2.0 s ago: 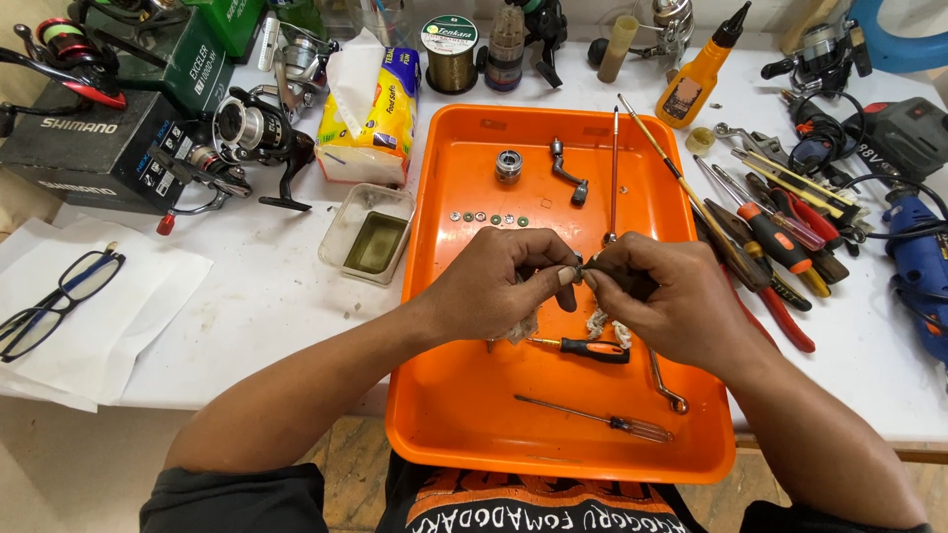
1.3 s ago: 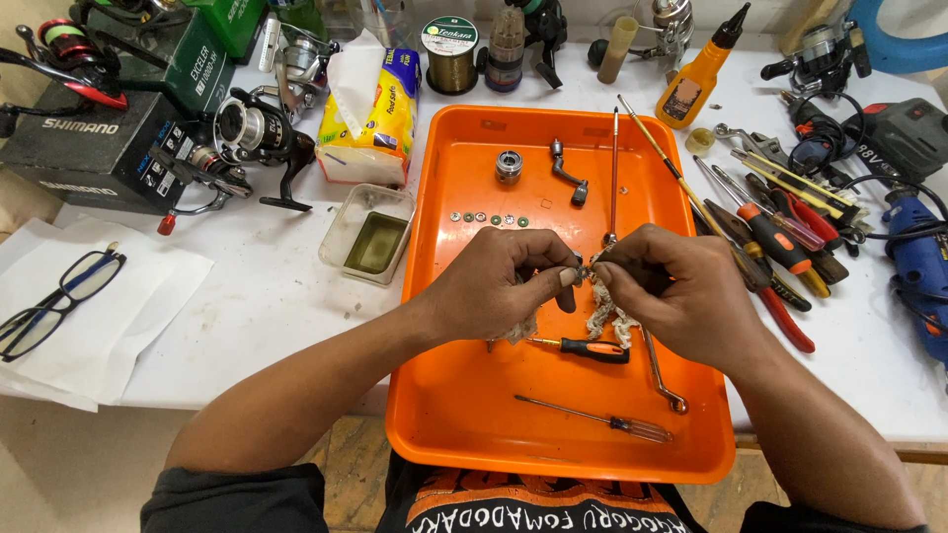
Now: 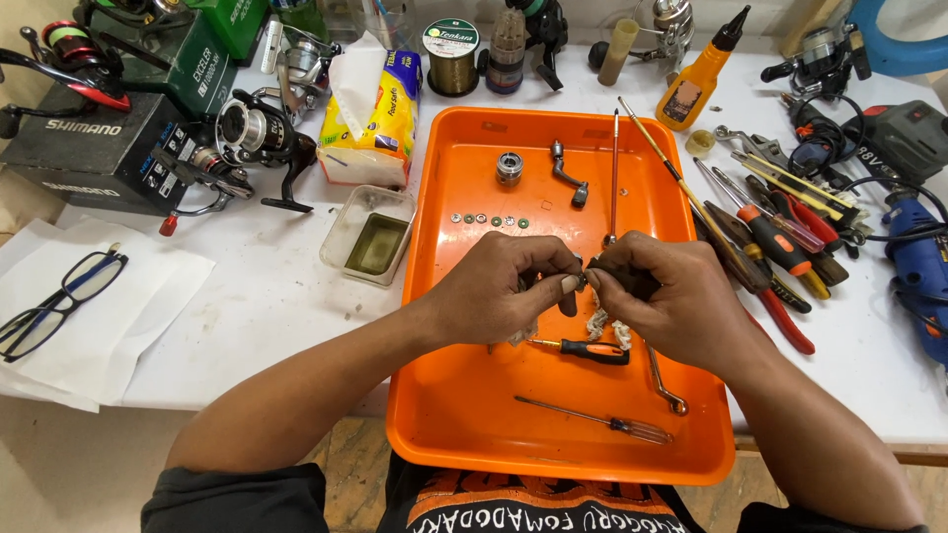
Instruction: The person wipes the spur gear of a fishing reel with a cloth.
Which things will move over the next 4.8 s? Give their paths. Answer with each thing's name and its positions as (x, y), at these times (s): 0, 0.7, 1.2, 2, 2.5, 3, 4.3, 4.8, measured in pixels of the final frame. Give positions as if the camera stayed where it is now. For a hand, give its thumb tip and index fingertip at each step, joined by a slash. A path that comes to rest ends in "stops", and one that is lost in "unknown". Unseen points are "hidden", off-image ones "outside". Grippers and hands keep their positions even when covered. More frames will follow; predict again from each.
right hand: (596, 270)/(601, 282) (596, 271)/(601, 282) (595, 270)/(602, 282) (592, 282)/(599, 287) (591, 280)/(586, 282) (587, 292)/(584, 292) (590, 274)/(585, 280) (599, 270)/(596, 275)

